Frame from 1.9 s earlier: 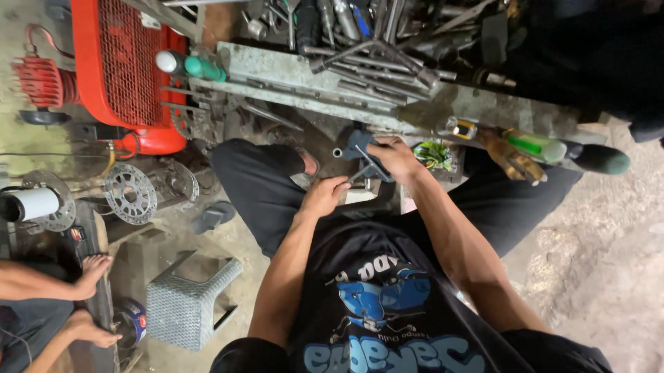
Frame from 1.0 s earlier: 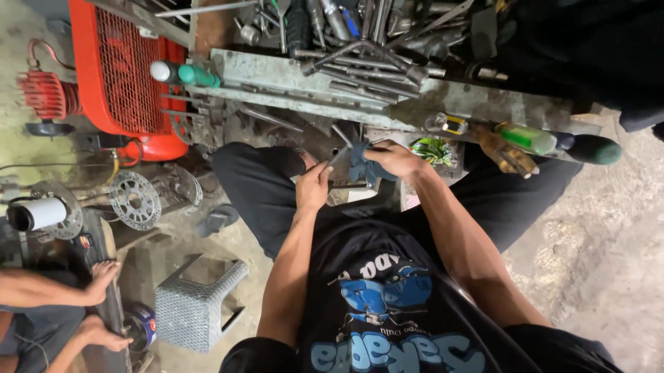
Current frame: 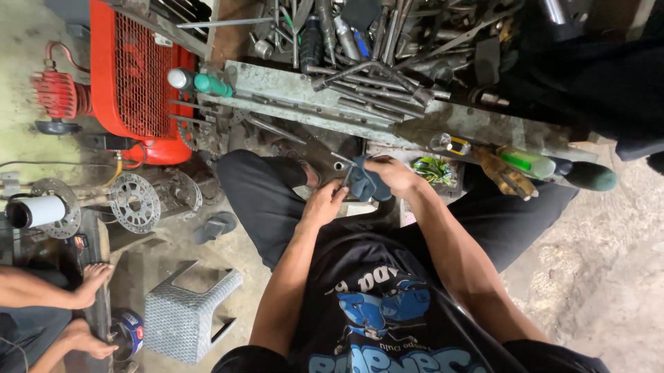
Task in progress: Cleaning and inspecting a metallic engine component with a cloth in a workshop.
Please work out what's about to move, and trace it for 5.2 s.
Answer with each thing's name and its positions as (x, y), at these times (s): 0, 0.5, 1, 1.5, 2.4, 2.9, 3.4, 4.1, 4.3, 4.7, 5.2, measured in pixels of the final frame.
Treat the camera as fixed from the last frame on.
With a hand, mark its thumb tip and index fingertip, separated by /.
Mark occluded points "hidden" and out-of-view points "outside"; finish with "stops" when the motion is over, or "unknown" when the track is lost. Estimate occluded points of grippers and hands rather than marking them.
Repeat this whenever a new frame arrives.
metal T-handle socket wrench: (347, 177) (339, 168) (337, 166) (337, 170) (341, 171) (360, 183) (336, 172) (342, 173) (341, 178) (341, 182) (355, 184)
blue-grey cloth: (364, 180) (365, 162) (361, 155) (360, 157) (361, 161) (355, 161) (359, 156) (353, 164) (351, 171) (343, 179) (336, 190)
left hand: (346, 189)/(343, 182) (338, 184)/(338, 180) (337, 185)/(338, 183) (338, 186)/(339, 185) (338, 185)/(338, 186) (350, 196)/(349, 190) (326, 172)/(323, 184) (334, 175)/(331, 187) (333, 178)/(331, 190) (341, 181)/(339, 192) (354, 190)/(356, 192)
right hand: (363, 163)/(356, 173) (363, 162)/(362, 165) (360, 162)/(357, 163) (359, 168)/(357, 164) (362, 160)/(358, 166) (362, 168)/(355, 166) (364, 167)/(362, 166) (357, 174)/(358, 168) (357, 176)/(362, 171) (352, 188)/(352, 178) (348, 198)/(345, 189)

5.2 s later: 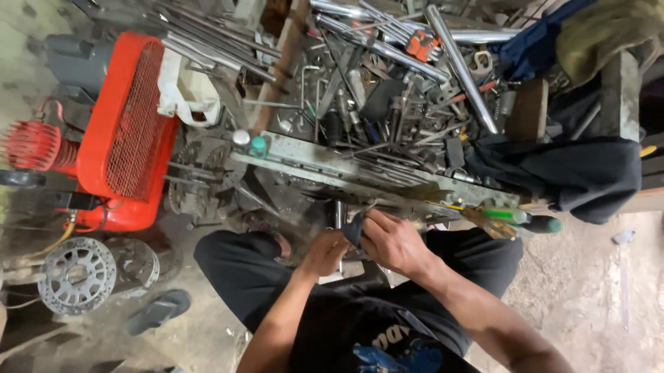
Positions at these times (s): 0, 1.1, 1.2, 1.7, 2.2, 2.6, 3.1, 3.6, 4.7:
metal T-handle socket wrench: (345, 236) (355, 205) (355, 208) (345, 218) (338, 218) (342, 226) (346, 229) (349, 224) (340, 216)
blue-grey cloth: (353, 229) (369, 216) (372, 218) (357, 214) (357, 213) (351, 213) (366, 245) (367, 221) (368, 206)
left hand: (347, 240)/(344, 245) (345, 217)/(340, 228) (341, 216)/(341, 226) (333, 225)/(331, 234) (330, 228)/(326, 238) (336, 231)/(329, 238) (333, 231)/(329, 238) (339, 229)/(331, 238) (325, 221)/(316, 230)
right hand: (362, 237)/(363, 227) (384, 215)/(385, 212) (390, 214)/(393, 214) (372, 222)/(369, 211) (369, 220)/(366, 214) (361, 220)/(364, 216) (379, 225)/(370, 227) (379, 219)/(383, 225) (372, 207)/(371, 207)

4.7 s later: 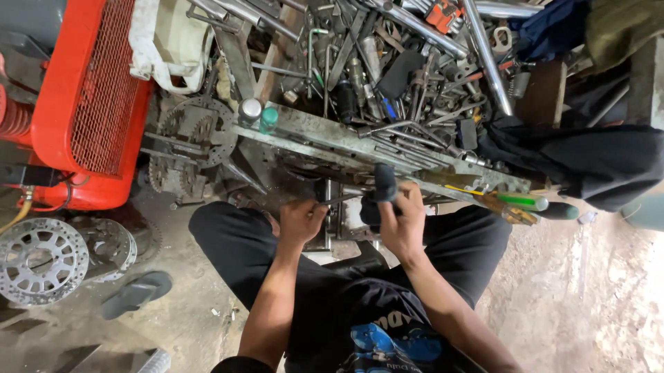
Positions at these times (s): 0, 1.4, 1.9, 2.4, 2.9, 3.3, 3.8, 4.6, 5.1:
metal T-handle socket wrench: (340, 200) (328, 199) (324, 203) (335, 208) (336, 209) (357, 215) (364, 227) (349, 225) (348, 208)
blue-grey cloth: (380, 193) (364, 194) (350, 212) (358, 217) (380, 207) (370, 207) (372, 218) (372, 205) (371, 208)
left hand: (325, 204)/(313, 214) (318, 207)/(309, 214) (316, 210)/(313, 220) (325, 212)/(325, 227) (321, 210)/(321, 232) (343, 221)/(330, 236) (349, 227)/(336, 245) (350, 231)/(348, 241) (336, 217)/(342, 232)
right hand: (385, 195)/(383, 194) (373, 208)/(375, 200) (360, 212)/(365, 209) (369, 226)/(364, 214) (398, 202)/(389, 195) (380, 200)/(375, 198) (386, 207)/(375, 201) (370, 211)/(378, 194) (372, 209)/(379, 201)

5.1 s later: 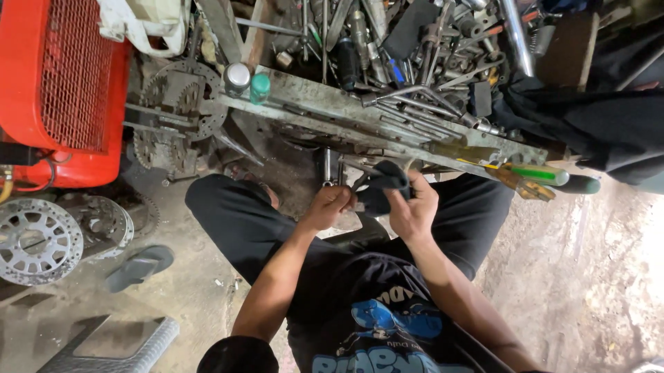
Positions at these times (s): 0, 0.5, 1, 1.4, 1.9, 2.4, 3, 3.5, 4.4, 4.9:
metal T-handle socket wrench: (359, 184) (347, 182) (340, 186) (346, 187) (358, 209) (349, 216) (340, 184) (342, 193) (362, 194) (382, 217)
blue-grey cloth: (384, 185) (369, 211) (359, 197) (357, 204) (359, 172) (364, 177) (354, 169) (356, 187) (363, 208) (364, 201)
left hand: (346, 194)/(353, 209) (336, 185)/(336, 205) (329, 186)/(338, 202) (330, 189)/(338, 206) (341, 205)/(336, 222) (338, 208)/(334, 230) (335, 192)/(337, 218) (338, 199)/(341, 229) (355, 187)/(344, 186) (389, 238)/(379, 224)
right hand: (386, 187)/(393, 178) (384, 209)/(379, 206) (361, 199)/(369, 184) (363, 206)/(361, 196) (374, 176)/(370, 174) (376, 181)/(373, 172) (368, 189)/(374, 179) (369, 195)/(355, 188) (367, 211)/(356, 204) (367, 212)/(365, 205)

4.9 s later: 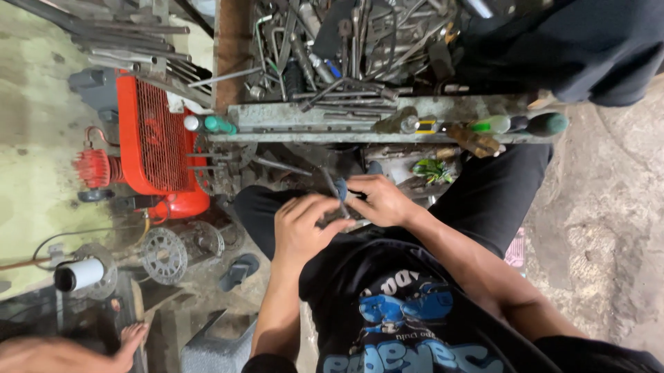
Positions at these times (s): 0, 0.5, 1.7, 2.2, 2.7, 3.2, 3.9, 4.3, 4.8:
metal T-handle socket wrench: (339, 203) (319, 214) (305, 204) (306, 190) (310, 189) (306, 188) (301, 183) (300, 179) (295, 176)
blue-grey cloth: (342, 192) (326, 209) (336, 201) (333, 201) (333, 201) (337, 196) (366, 170) (351, 197) (377, 176)
left hand: (352, 220)/(337, 210) (327, 190)/(323, 188) (262, 194)/(281, 174) (317, 195)/(312, 183) (322, 197)/(322, 182) (324, 192)/(320, 182) (313, 190)/(313, 178) (316, 183)/(314, 173) (307, 180)/(304, 168)
right hand: (346, 201)/(345, 196) (334, 218)/(327, 202) (341, 211)/(337, 199) (339, 212)/(336, 204) (338, 210)/(335, 202) (340, 205)/(336, 195) (371, 186)/(360, 179) (371, 184)/(356, 200) (395, 169)/(396, 165)

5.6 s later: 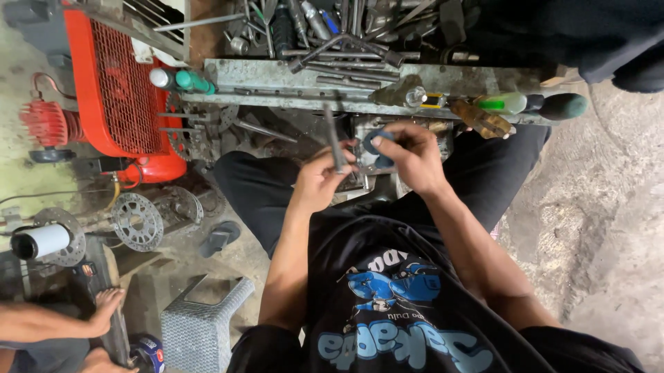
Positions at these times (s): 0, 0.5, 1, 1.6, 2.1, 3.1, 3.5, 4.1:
metal T-handle socket wrench: (337, 153) (352, 146) (356, 145) (320, 133) (289, 136) (288, 136) (292, 139) (290, 148)
blue-grey cloth: (379, 147) (383, 157) (372, 178) (360, 165) (362, 155) (359, 163) (360, 166) (363, 169)
left hand: (346, 166)/(349, 156) (355, 163)/(360, 157) (353, 167)/(358, 158) (332, 152)/(335, 140) (301, 141)/(302, 132) (298, 140)/(299, 133) (294, 141)/(296, 132) (302, 151)/(302, 141)
right hand: (381, 138)/(386, 132) (383, 154)/(381, 153) (367, 175)/(355, 163) (357, 179)/(348, 169) (352, 161)/(342, 157) (337, 163)/(343, 168) (343, 170)/(345, 171) (345, 179)/(341, 176)

